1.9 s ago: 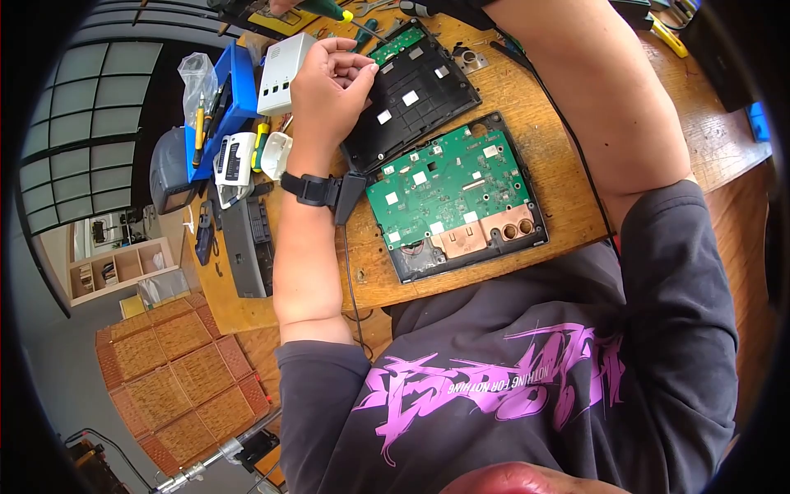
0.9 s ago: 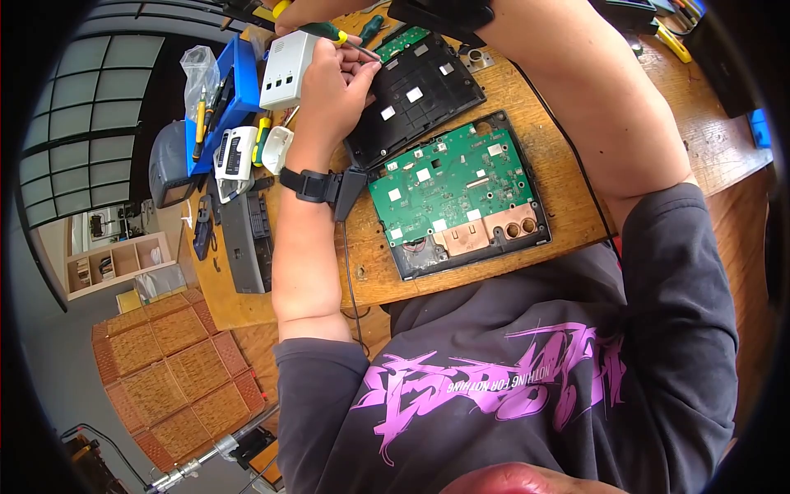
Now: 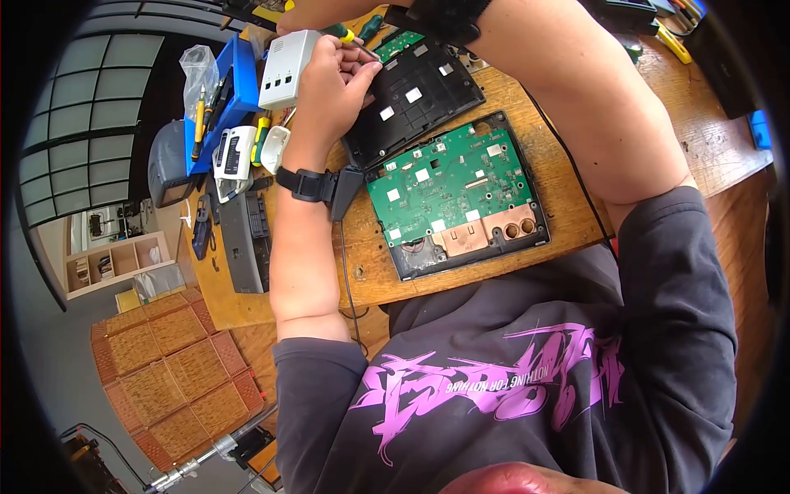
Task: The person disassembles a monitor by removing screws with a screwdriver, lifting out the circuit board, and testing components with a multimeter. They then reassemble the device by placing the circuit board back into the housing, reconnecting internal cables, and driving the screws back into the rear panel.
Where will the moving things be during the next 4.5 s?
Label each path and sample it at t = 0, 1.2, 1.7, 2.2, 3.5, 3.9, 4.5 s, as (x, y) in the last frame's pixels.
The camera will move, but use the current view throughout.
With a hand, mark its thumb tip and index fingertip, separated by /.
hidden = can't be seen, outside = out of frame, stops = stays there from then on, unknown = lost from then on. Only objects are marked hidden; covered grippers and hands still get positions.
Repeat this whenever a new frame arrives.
right hand: (299, 4)/outside (309, 10)/outside (305, 23)/(306, 6) unknown

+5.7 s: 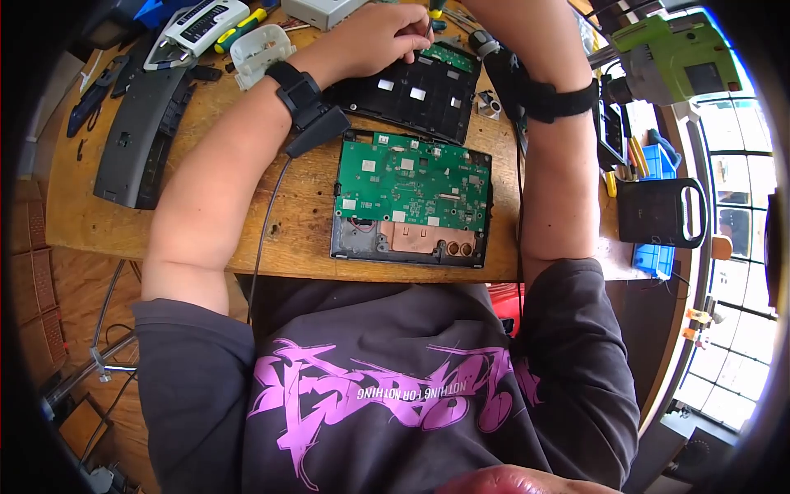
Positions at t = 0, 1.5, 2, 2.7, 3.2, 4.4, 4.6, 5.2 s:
green and yellow screwdriver: (436, 9) (493, 3) outside outside (460, 2) (459, 8) (454, 3) outside

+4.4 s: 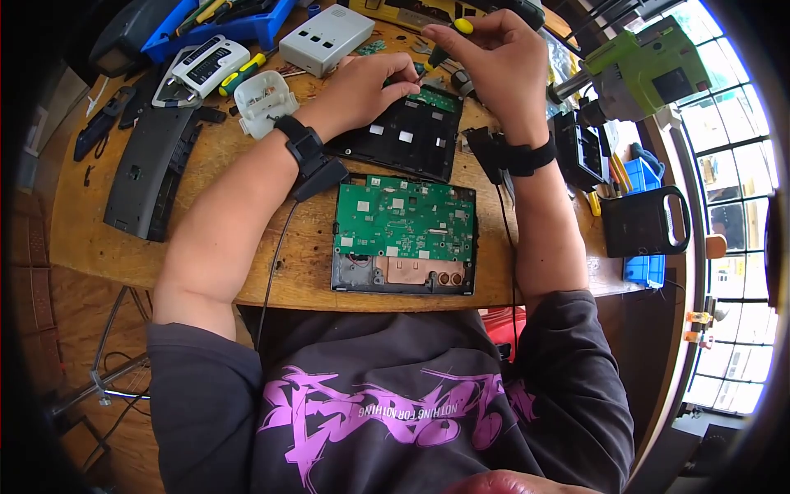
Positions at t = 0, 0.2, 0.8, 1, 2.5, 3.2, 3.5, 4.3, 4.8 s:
green and yellow screwdriver: (438, 56) (433, 52) (431, 47) (427, 51) (528, 108) (556, 113) (562, 121) (572, 124) (556, 137)
black monitor front panel with screen: (401, 131) (401, 131) (401, 131) (401, 131) (401, 131) (410, 124) (412, 129) (441, 123) (504, 172)
left hand: (411, 88)/(405, 80) (409, 89)/(406, 81) (412, 93)/(409, 85) (415, 95)/(406, 86) (290, 72)/(291, 65) (384, 132)/(403, 67) (381, 133)/(403, 73) (411, 89)/(407, 72) (448, 125)/(478, 108)
right hand: (437, 32)/(459, 28) (438, 28)/(446, 20) (441, 25)/(445, 6) (437, 27)/(442, 8) (555, 103)/(559, 86) (579, 107)/(583, 93) (586, 107)/(586, 101) (594, 111)/(596, 101) (539, 129)/(530, 110)

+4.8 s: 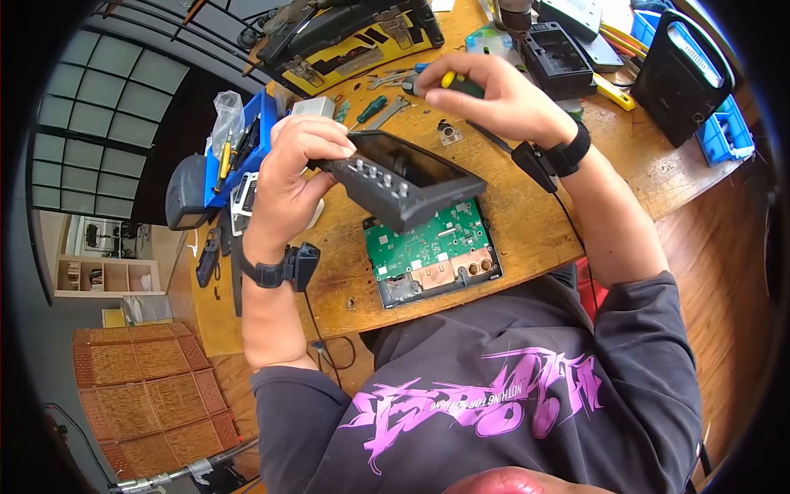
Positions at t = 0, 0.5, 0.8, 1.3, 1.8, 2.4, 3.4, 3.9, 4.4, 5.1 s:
green and yellow screwdriver: (467, 88) (455, 128) (458, 113) (449, 149) (432, 170) (423, 197) (445, 195) (454, 184) (460, 190) (461, 186)
black monitor front panel with screen: (401, 177) (446, 217) (417, 194) (395, 202) (388, 207) (398, 241) (408, 233) (410, 218) (415, 223) (418, 221)
monitor rear housing with green circuit board: (432, 251) (432, 251) (432, 251) (432, 251) (432, 251) (432, 251) (445, 271) (443, 260) stops
left hand: (351, 172)/(343, 154) (398, 200)/(387, 185) (386, 213)/(393, 213) (379, 234)/(385, 235) (385, 251)/(387, 252) (399, 305)/(330, 215) (392, 281)/(359, 202) (389, 268)/(367, 181) (389, 271)/(373, 184) (391, 267)/(377, 195)
right hand: (434, 102)/(429, 87) (432, 166)/(413, 132) (431, 142)/(421, 113) (462, 232)/(422, 148) (460, 234)/(414, 151) (464, 258)/(418, 198) (475, 257)/(421, 180) (475, 243)/(425, 166) (477, 256)/(436, 175) (480, 253)/(437, 172)

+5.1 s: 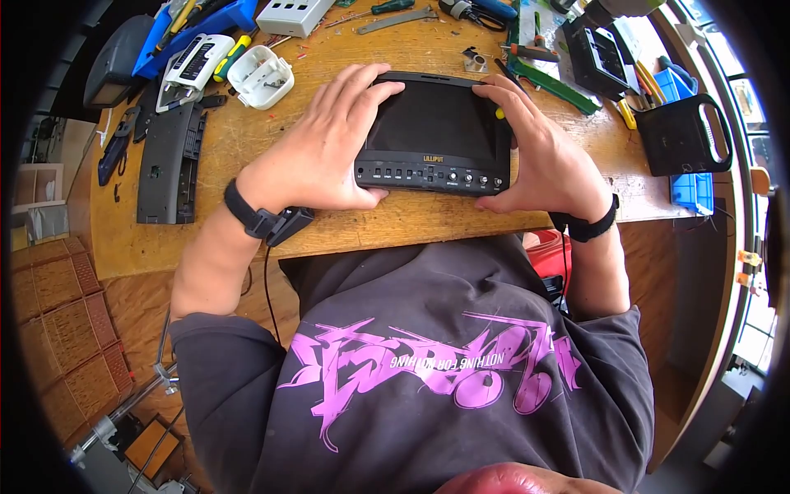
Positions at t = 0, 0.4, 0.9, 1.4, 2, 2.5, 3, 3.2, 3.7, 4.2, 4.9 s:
green and yellow screwdriver: (502, 115) (502, 114) (517, 101) (539, 73) (542, 77) (538, 89) (512, 142) (513, 139) (472, 76) (404, 58) (454, 49)
black monitor front panel with screen: (433, 132) (429, 131) (424, 109) (421, 54) (427, 57) (429, 78) (435, 111) (440, 109) (383, 65) (331, 58) (304, 60)
monitor rear housing with green circuit board: (433, 190) (430, 189) (425, 154) (422, 80) (426, 82) (427, 102) (437, 169) (444, 169) (407, 80) (368, 57) (393, 35)
left hand: (371, 178)/(403, 83) (358, 180)/(398, 87) (343, 161)/(363, 63) (345, 88)/(337, 46) (346, 78)/(351, 35) (338, 99)/(349, 55) (386, 195)/(400, 69) (385, 184)/(414, 56) (381, 160)/(380, 35) (375, 148)/(359, 36) (386, 192)/(395, 119)
right hand: (487, 190)/(487, 89) (491, 190)/(483, 89) (507, 161)/(488, 66) (495, 112)/(496, 53) (481, 111)/(504, 61) (485, 124)/(505, 75) (502, 153)/(503, 129) (498, 152)/(502, 126) (411, 118)/(481, 10) (341, 105)/outside (398, 131)/outside

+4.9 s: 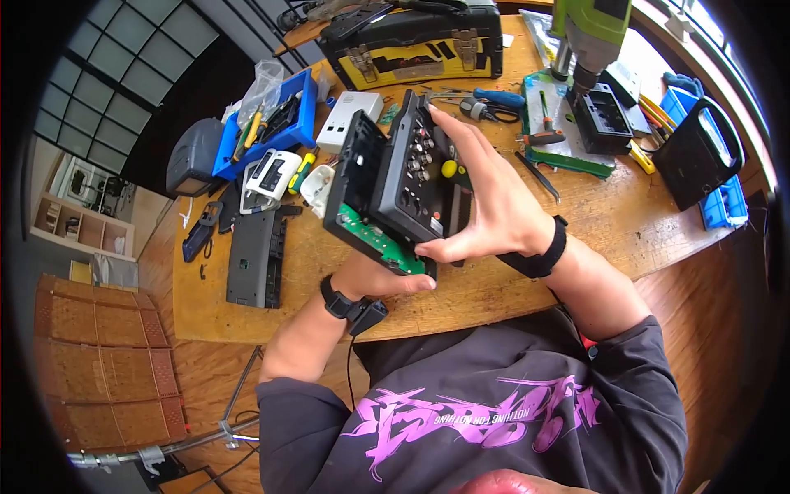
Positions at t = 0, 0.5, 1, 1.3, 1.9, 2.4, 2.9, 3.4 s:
green and yellow screwdriver: (460, 175) (449, 204) (448, 208) (451, 210) hidden hidden hidden hidden
black monitor front panel with screen: (359, 191) (392, 199) (400, 198) (402, 199) (402, 202) (405, 204) (419, 206) (421, 203)
monitor rear housing with green circuit board: (415, 175) (416, 195) (421, 191) (424, 192) (436, 194) (448, 185) (450, 181) (458, 179)
left hand: (431, 289)/(433, 231) (448, 294)/(441, 221) (450, 294)/(430, 196) (449, 298)/(424, 188) (441, 304)/(410, 172) (440, 305)/(389, 164) (451, 301)/(381, 160) (455, 297)/(380, 161)
right hand: (430, 246)/(443, 110) (434, 278)/(422, 128) (430, 281)/(420, 130) (430, 278)/(420, 129) (433, 273)/(421, 129) (453, 257)/(428, 152) (446, 278)/(423, 135) (441, 277)/(429, 149)

